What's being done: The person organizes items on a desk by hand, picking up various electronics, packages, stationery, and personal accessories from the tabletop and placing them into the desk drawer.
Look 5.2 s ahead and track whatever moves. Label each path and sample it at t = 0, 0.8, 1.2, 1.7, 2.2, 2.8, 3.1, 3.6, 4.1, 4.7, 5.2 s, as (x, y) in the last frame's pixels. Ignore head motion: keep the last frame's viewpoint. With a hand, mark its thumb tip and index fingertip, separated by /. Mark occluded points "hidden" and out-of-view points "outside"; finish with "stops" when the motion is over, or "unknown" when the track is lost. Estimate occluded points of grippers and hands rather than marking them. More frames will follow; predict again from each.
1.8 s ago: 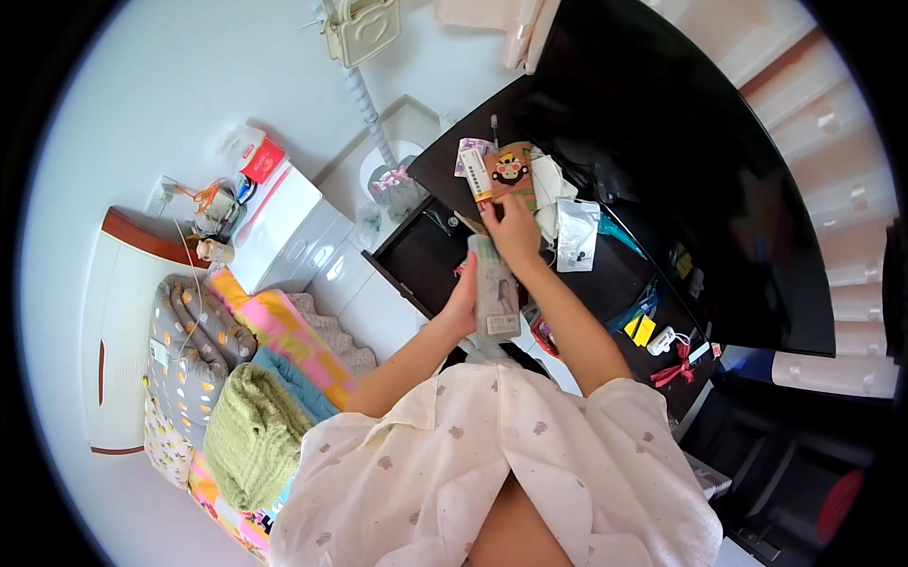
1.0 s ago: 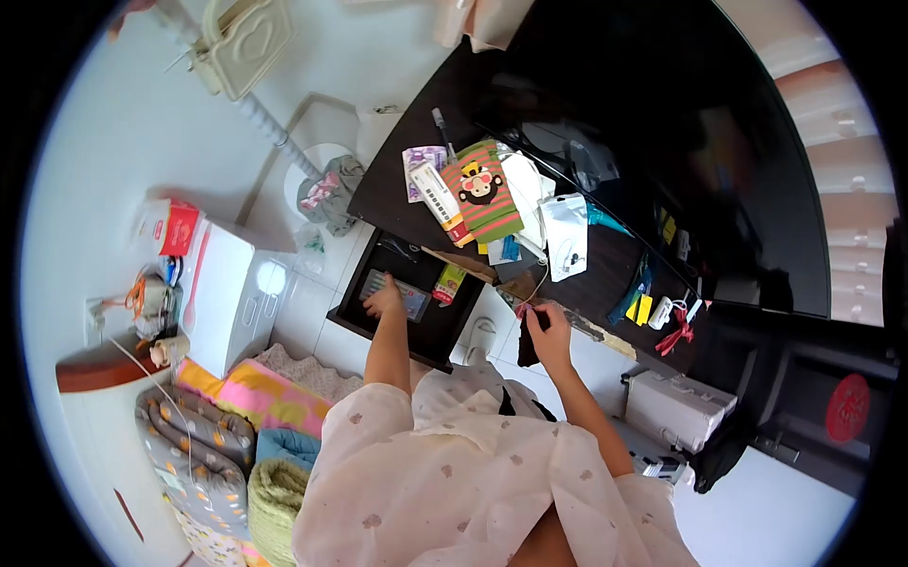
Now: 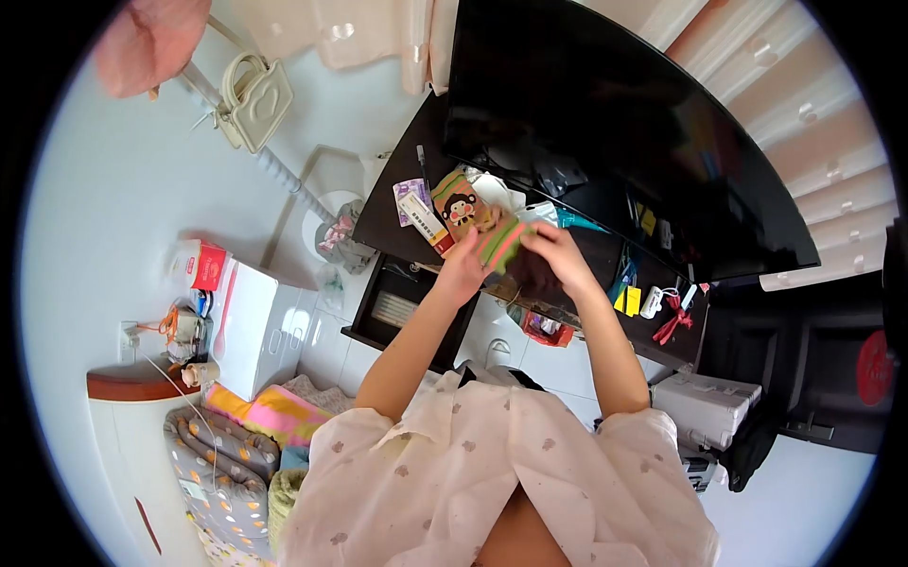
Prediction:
dark brown cloth: (533, 264) (485, 244) (496, 282) (513, 317) (498, 339) (481, 358) (447, 345) (429, 348) (448, 354) (460, 357) (482, 355)
striped monkey pouch: (497, 244) (410, 260) (427, 229) (445, 280) (422, 306) (432, 347) (412, 329) hidden hidden hidden hidden
striped monkey pouch: (460, 206) (465, 213) (480, 216) (486, 260) (447, 300) (434, 341) (415, 324) (405, 317) (410, 318) (398, 307) (406, 313)
left hand: (466, 227)/(493, 224) (399, 253)/(395, 238) (425, 224)/(423, 213) (442, 284)/(424, 263) (410, 290)/(397, 279) (413, 337)/(396, 321) (393, 317)/(382, 305) (390, 314)/(398, 295) (396, 317)/(411, 309) (414, 322)/(428, 316) (416, 230)/(429, 212)
right hand: (522, 239)/(517, 239) (476, 204)/(479, 205) (492, 249)/(502, 250) (512, 269)/(515, 271) (484, 299)/(459, 295) (455, 340)/(455, 338) (432, 326)/(440, 321) (417, 330)/(425, 321) (442, 333)/(441, 334) (451, 337)/(450, 338) (482, 329)/(477, 330)

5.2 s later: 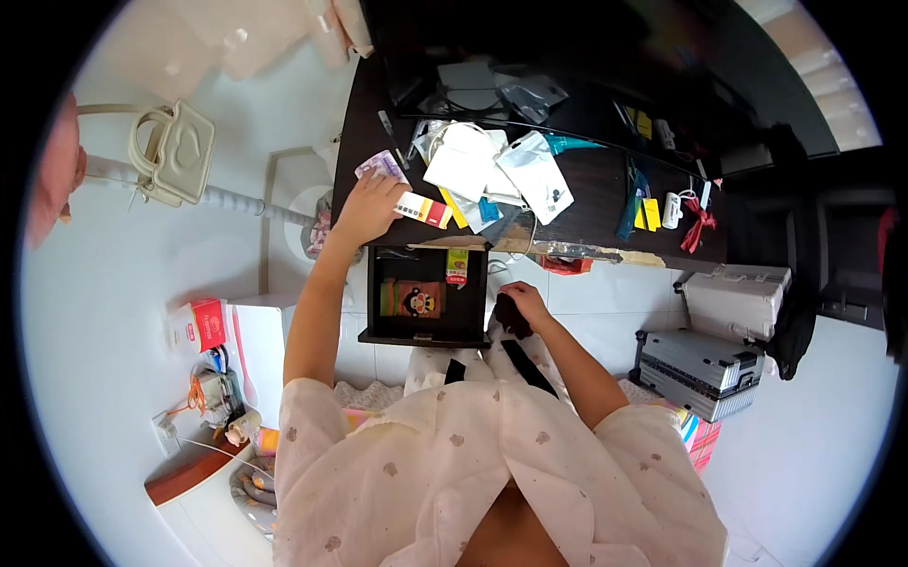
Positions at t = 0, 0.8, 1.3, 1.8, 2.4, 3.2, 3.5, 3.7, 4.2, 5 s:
dark brown cloth: (511, 315) (520, 329) (524, 316) (524, 258) (555, 194) (513, 179) (544, 238) (532, 226) (469, 200) (442, 336)
white and red medicine box: (416, 207) (474, 264) (472, 262) hidden hidden hidden hidden hidden hidden hidden
small white notebook: (460, 162) (460, 162) (460, 162) (464, 160) (463, 162) (457, 180) (478, 194) (451, 193) (413, 203) (387, 325)
left hand: (396, 212)/(403, 188) (480, 266)/(466, 253) (475, 265)/(464, 252) (444, 191)/(456, 167) (444, 154)/(440, 158) (437, 192)/(444, 179) (430, 219)/(449, 203) (372, 219)/(395, 173) (393, 223)/(405, 203) (365, 332)/(369, 322)
right hand: (503, 288)/(498, 290) (518, 305)/(514, 308) (520, 291)/(514, 295) (518, 224)/(508, 226) (561, 174)/(569, 164) (498, 143)/(499, 128) (520, 159)/(496, 181) (496, 175)/(474, 181) (417, 209)/(416, 193) (434, 349)/(393, 310)

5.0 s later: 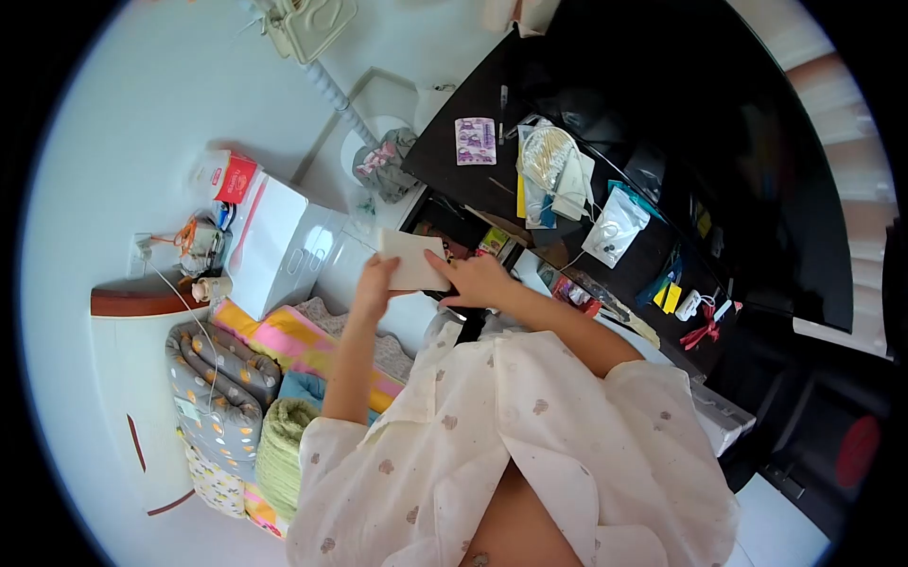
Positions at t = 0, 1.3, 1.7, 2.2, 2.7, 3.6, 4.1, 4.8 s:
dark brown cloth: (457, 296) (527, 307) (528, 317) (531, 320) (537, 326) (504, 320) (515, 321) (539, 257)
small white notebook: (413, 262) (462, 266) (466, 271) (492, 248) (486, 242) (484, 221) (484, 221) hidden
left hand: (393, 256)/(398, 251) (460, 274)/(436, 255) (449, 269)/(444, 254) (490, 237)/(493, 220) (488, 258)/(498, 239) (470, 266)/(468, 247) (472, 258)/(468, 246) (521, 193)/(515, 189)
right hand: (443, 304)/(429, 251) (528, 280)/(524, 286) (526, 289)/(523, 296) (530, 293)/(527, 301) (534, 299)/(532, 306) (491, 301)/(497, 303) (503, 301)/(505, 302) (530, 237)/(529, 202)

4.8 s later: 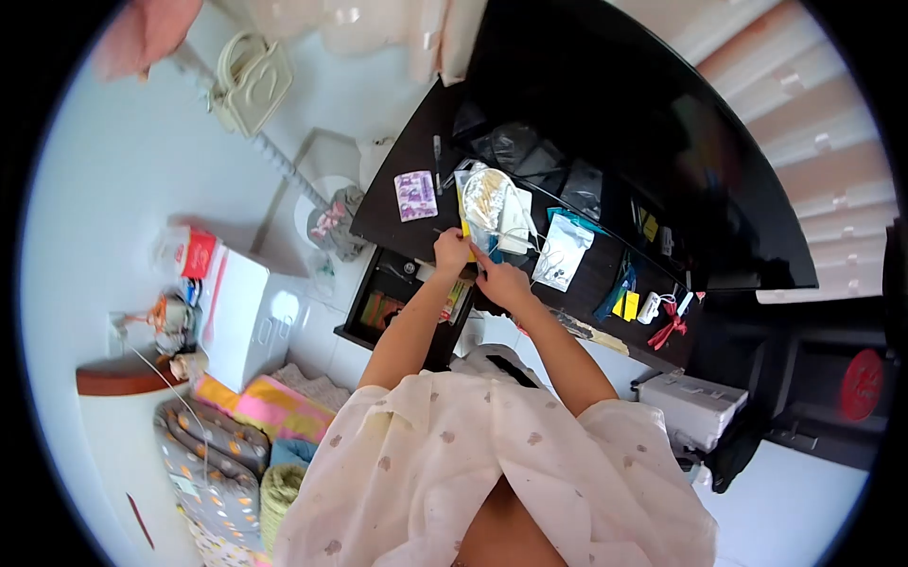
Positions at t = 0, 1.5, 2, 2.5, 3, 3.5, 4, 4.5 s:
dark brown cloth: (491, 295) (452, 323) (529, 315) (632, 234) (594, 259) stops
large yellow scalloped divider: (465, 223) (464, 315) (572, 285) (618, 340) (577, 321) (586, 320) (587, 312) (526, 306)
small yellow divider: (626, 305) (626, 305) (626, 305) (626, 305) (626, 305) (639, 308) (632, 312) (538, 324)
left hand: (465, 237)/(459, 234) (459, 266)/(485, 285) (555, 277)/(563, 261) (618, 334)/(618, 321) (579, 309)/(576, 302) (587, 305)/(589, 302) (581, 310)/(579, 296) (541, 322)/(530, 306)
right hand: (479, 278)/(473, 245) (453, 331)/(461, 322) (545, 329)/(558, 319) (649, 234)/(654, 231) (622, 313)/(639, 292) (642, 308)/(647, 290) (631, 323)/(636, 319) (550, 338)/(557, 316)

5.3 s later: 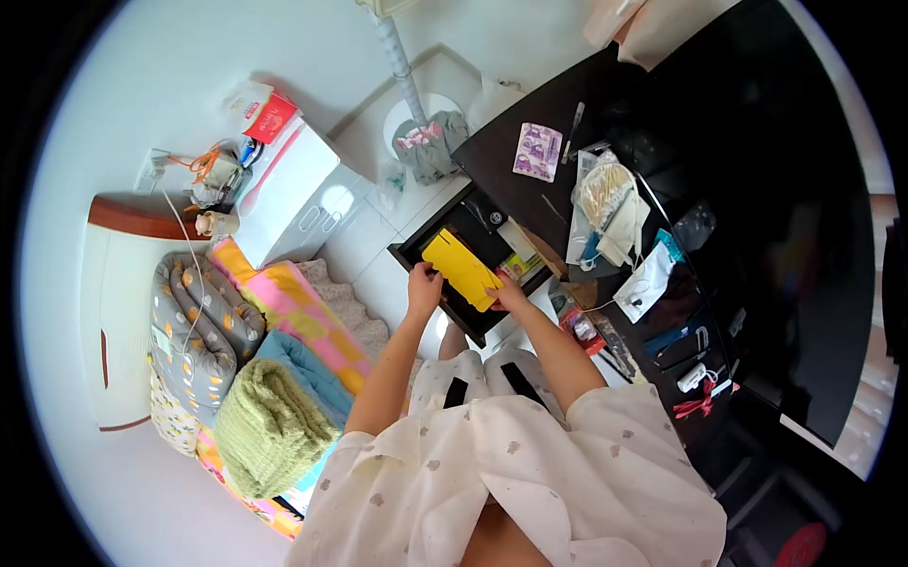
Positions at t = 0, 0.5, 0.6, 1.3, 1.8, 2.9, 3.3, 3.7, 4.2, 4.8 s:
large yellow scalloped divider: (461, 268) (465, 250) (468, 249) (473, 237) (480, 240) (475, 237) (472, 237) (477, 236) (477, 236) (482, 245)
left hand: (436, 273)/(425, 261) (453, 250)/(453, 230) (453, 248)/(453, 229) (450, 260)/(463, 232) (477, 253)/(474, 242) (453, 230)/(449, 231) (445, 236)/(436, 234) (448, 228)/(450, 224) (444, 233)/(443, 233) (442, 227)/(438, 222)
right hand: (482, 289)/(483, 279) (482, 278)/(486, 269) (486, 270)/(494, 263) (482, 266)/(497, 241) (487, 266)/(503, 249) (476, 265)/(491, 238) (464, 242)/(478, 222) (464, 248)/(473, 225) (467, 247)/(472, 228) (470, 218)/(479, 203)

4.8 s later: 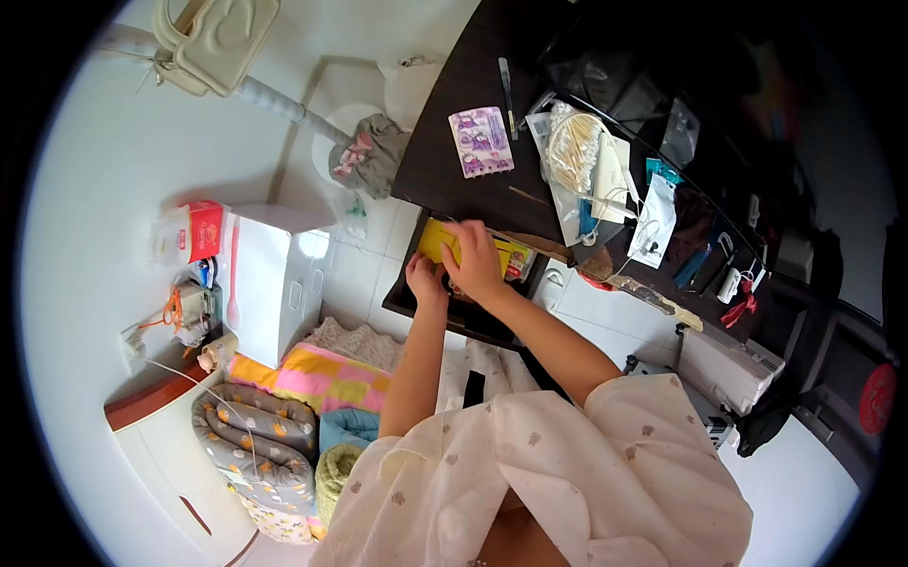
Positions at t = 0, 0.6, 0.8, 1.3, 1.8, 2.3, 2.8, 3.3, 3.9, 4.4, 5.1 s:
dark brown cloth: (690, 230) (690, 230) (690, 230) (684, 227) (683, 238) (616, 263) (650, 268) (632, 296) (627, 295) (623, 291) (661, 250)
purple patterned packet: (481, 142) (475, 147) (453, 219) (591, 248) (611, 266) (639, 303) (490, 301) (501, 297) (499, 295) (502, 294) (546, 322)
left hand: (421, 257)/(415, 251) (437, 252)/(440, 240) (480, 239)/(496, 226) (604, 283)/(605, 273) (620, 281)/(619, 263) (639, 313)/(639, 302) (482, 306)/(478, 295) (488, 294)/(485, 284) (503, 312)/(503, 298) (501, 308)/(499, 296) (608, 183)/(591, 165)
right hand: (445, 251)/(447, 231) (482, 180)/(489, 153) (522, 245)/(512, 231) (687, 253)/(710, 235) (722, 297)/(747, 272) (677, 289)/(662, 281) (701, 289)/(684, 275) (670, 310)/(657, 291) (668, 307)/(654, 290) (666, 303)/(653, 285) (696, 263)/(693, 253)

